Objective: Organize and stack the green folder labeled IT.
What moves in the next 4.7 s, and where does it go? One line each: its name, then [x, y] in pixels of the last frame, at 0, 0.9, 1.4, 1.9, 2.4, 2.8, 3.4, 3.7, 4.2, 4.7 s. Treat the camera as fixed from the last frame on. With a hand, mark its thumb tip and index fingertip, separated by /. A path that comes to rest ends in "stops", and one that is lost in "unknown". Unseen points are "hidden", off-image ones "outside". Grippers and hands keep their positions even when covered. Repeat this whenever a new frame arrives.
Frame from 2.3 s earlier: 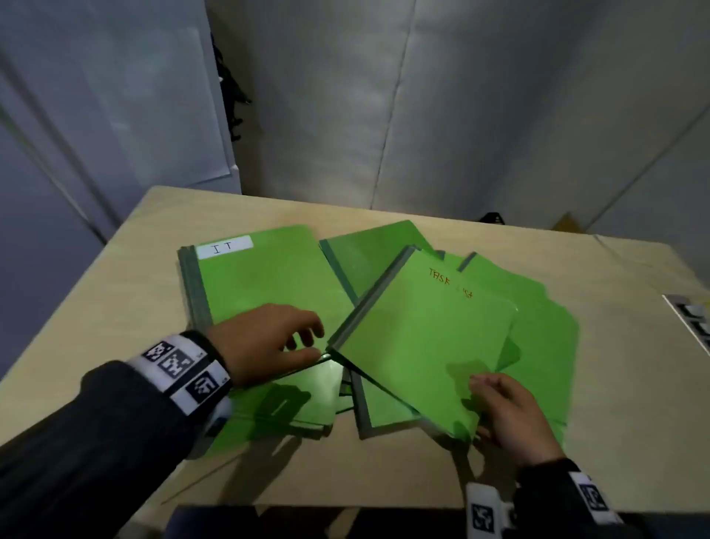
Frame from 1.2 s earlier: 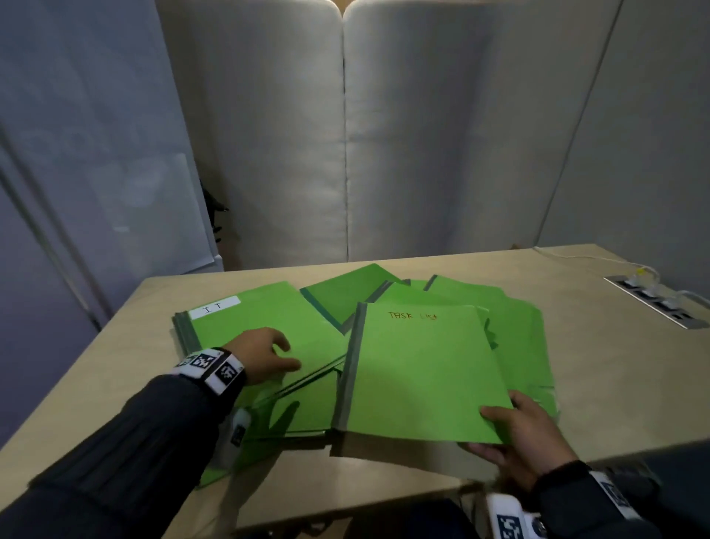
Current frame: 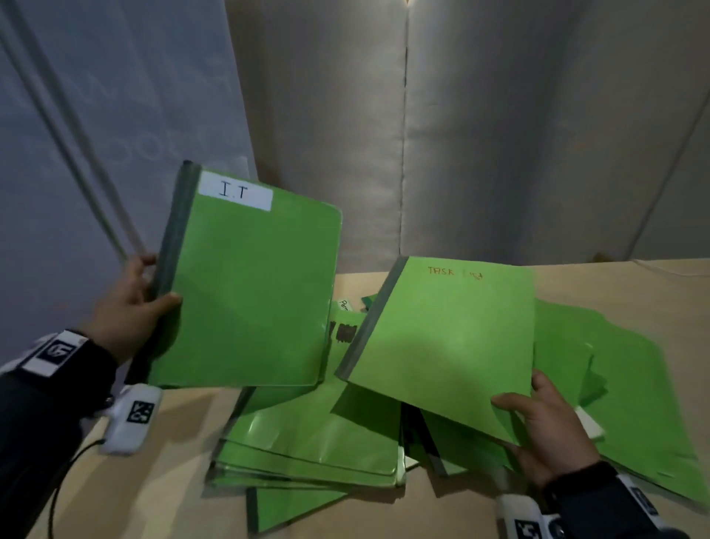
green folder labeled IT: [250, 283] [351, 349] [390, 309] [509, 311] [595, 392] [566, 375] [482, 325] [437, 348] [412, 378] [417, 385]
plain green folder with grey spine: [549, 361] [549, 361] [549, 361] [549, 361] [468, 348] [467, 299] hidden hidden hidden hidden
bunch of green folders with black scribbles: [322, 417] [322, 417] [322, 417] [322, 417] [322, 417] [322, 417] [322, 417] [295, 388] [275, 377] [274, 360]
left hand: [168, 298]/[170, 268] [274, 340]/[281, 315] [308, 353]/[320, 324] [389, 319]/[396, 323] [451, 381]/[418, 356] [444, 321]/[452, 298] [373, 322]/[382, 334] [302, 385]/[262, 361] [270, 378]/[248, 376] [261, 367]/[272, 342]
right hand: [491, 400]/[519, 361] [401, 390]/[398, 360] [438, 364]/[442, 329] [550, 369]/[567, 348] [654, 453]/[669, 419] [632, 440]/[625, 412] [539, 383]/[533, 370] [490, 379]/[497, 366] [457, 387]/[473, 387] [475, 408]/[468, 404]

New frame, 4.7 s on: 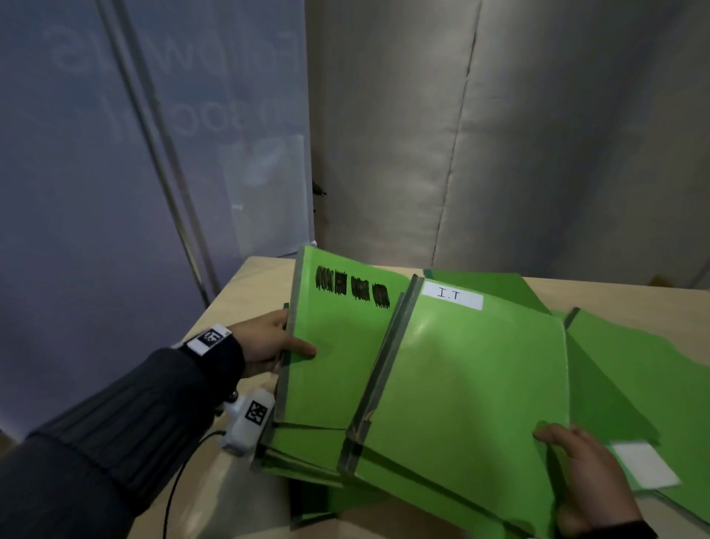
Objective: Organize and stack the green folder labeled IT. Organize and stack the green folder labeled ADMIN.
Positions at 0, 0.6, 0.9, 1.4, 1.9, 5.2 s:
green folder labeled IT: [472, 395] [488, 380] [486, 332] [440, 293] [334, 332] [317, 352]
bunch of green folders with black scribbles: [333, 350] [261, 202] [302, 246] [278, 256] hidden hidden
bunch of green folders including ADMIN: [660, 400] [660, 400] [660, 400] [660, 400] [660, 400] [594, 399]
left hand: [309, 352]/[319, 328] [207, 229]/[193, 194] [263, 288]/[258, 265] [270, 331]/[275, 297] [204, 284]/[250, 307] [275, 342]/[277, 356]
right hand: [535, 429]/[524, 422] [560, 435]/[543, 421] [537, 373]/[528, 370] [476, 356]/[483, 362] [405, 357]/[435, 323] [542, 372]/[595, 352]

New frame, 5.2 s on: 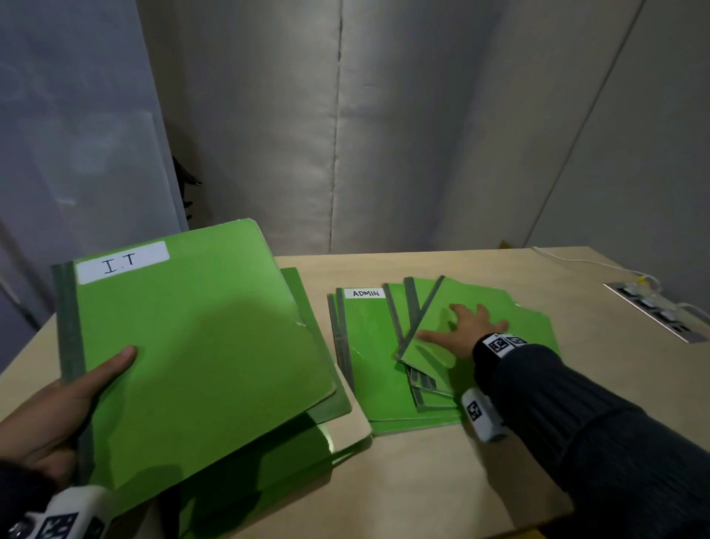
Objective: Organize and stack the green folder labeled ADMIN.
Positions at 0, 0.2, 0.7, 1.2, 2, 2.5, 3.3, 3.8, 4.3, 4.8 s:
green folder labeled IT: [194, 361] [200, 365] [213, 373] [230, 393] [233, 393] stops
bunch of green folders including ADMIN: [449, 350] [457, 350] [446, 353] [428, 356] [431, 355] [402, 349] [397, 343] [390, 339] [403, 322] [416, 241]
left hand: [134, 361]/[144, 375] [139, 376]/[141, 394] [163, 370]/[178, 386] [173, 390]/[188, 402] [175, 395]/[186, 404] [175, 395]/[187, 403] [175, 395]/[185, 403] [175, 393]/[184, 405] [174, 394]/[182, 405] [170, 385]/[183, 398]
right hand: [413, 336]/[454, 310] [476, 327]/[534, 332] [475, 369]/[510, 352] [441, 336]/[483, 325] [440, 352]/[485, 336] [415, 334]/[453, 324] [413, 308]/[434, 317] [411, 318]/[452, 316] [441, 304]/[449, 302] [453, 245]/[457, 259]

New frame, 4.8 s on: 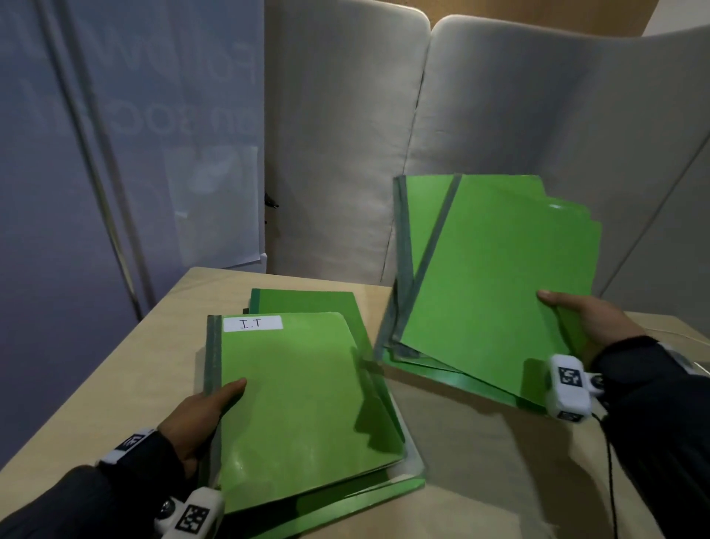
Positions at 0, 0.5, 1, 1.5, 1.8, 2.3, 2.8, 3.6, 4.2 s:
bunch of green folders including ADMIN: [494, 289] [289, 400] [317, 350] [542, 306] [591, 333] [598, 352] [572, 352] [562, 350] [532, 363]
left hand: [245, 387]/[251, 402] [260, 390]/[257, 405] [284, 386]/[273, 345] [450, 335]/[421, 288] [522, 326]/[470, 284] [552, 302]/[488, 256] [508, 343]/[476, 325] [492, 375]/[464, 334] [485, 344]/[446, 343]
right hand: [532, 298]/[530, 311] [341, 393]/[362, 388] [380, 363]/[405, 329] [567, 364]/[602, 330] [624, 376]/[654, 345] [648, 366]/[656, 335] [600, 390]/[607, 369] [596, 406]/[595, 394] [576, 406]/[575, 402]

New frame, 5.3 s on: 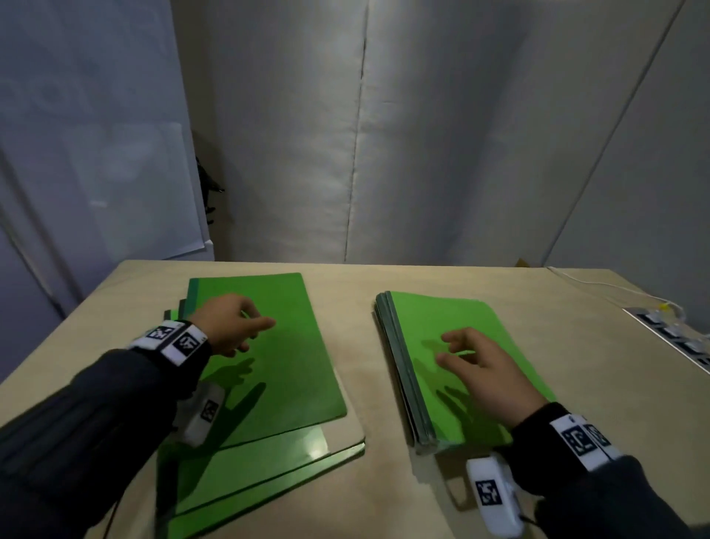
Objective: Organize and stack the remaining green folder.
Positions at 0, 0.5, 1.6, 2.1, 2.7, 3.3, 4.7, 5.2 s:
bunch of green folders including ADMIN: [460, 367] [460, 367] [460, 367] [460, 367] [460, 367] [460, 367] [460, 367] [474, 373]
bunch of large dark green folders: [261, 383] [241, 378] [263, 220] [222, 275] [231, 276] [253, 297] [271, 353] [271, 353]
left hand: [271, 319]/[258, 327] [181, 358]/[167, 370] [171, 287]/[147, 231] [147, 271]/[129, 254] [116, 298]/[169, 300] [197, 321]/[195, 324] [379, 366]/[349, 343] [432, 373]/[417, 393]
right hand: [434, 357]/[438, 347] [303, 367]/[313, 362] [335, 303]/[350, 260] [328, 308]/[331, 271] [320, 343]/[323, 311] [326, 342]/[326, 325] [466, 348]/[464, 349] [524, 391]/[554, 418]

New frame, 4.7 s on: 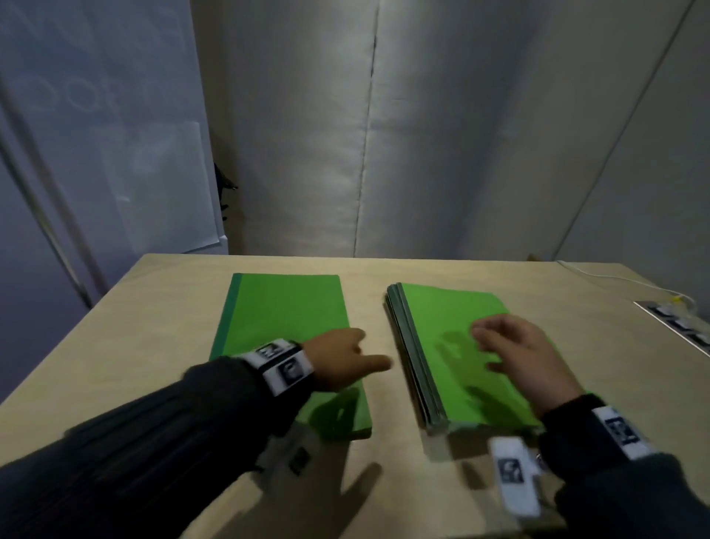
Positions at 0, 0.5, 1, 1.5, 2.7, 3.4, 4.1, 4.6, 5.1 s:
bunch of green folders including ADMIN: [472, 356] [484, 359] [418, 321] [286, 358] [311, 330] [317, 321] [308, 317] [311, 315] [318, 320]
bunch of large dark green folders: [288, 328] [288, 328] [288, 328] [288, 328] [282, 204] [306, 178] [286, 169] [293, 162] [306, 170]
left hand: [391, 350]/[362, 330] [442, 358]/[428, 379] [386, 328]/[365, 338] [242, 375]/[211, 396] [256, 388]/[238, 335] [261, 299]/[240, 253] [245, 239]/[219, 208] [258, 265]/[195, 161] [268, 339]/[241, 285]
right hand: [476, 333]/[474, 334] [533, 377]/[562, 404] [466, 357]/[471, 379] [332, 377]/[361, 383] [359, 343]/[389, 333] [381, 312]/[404, 274] [422, 217]/[421, 231] [398, 260]/[427, 221] [371, 339]/[376, 306]

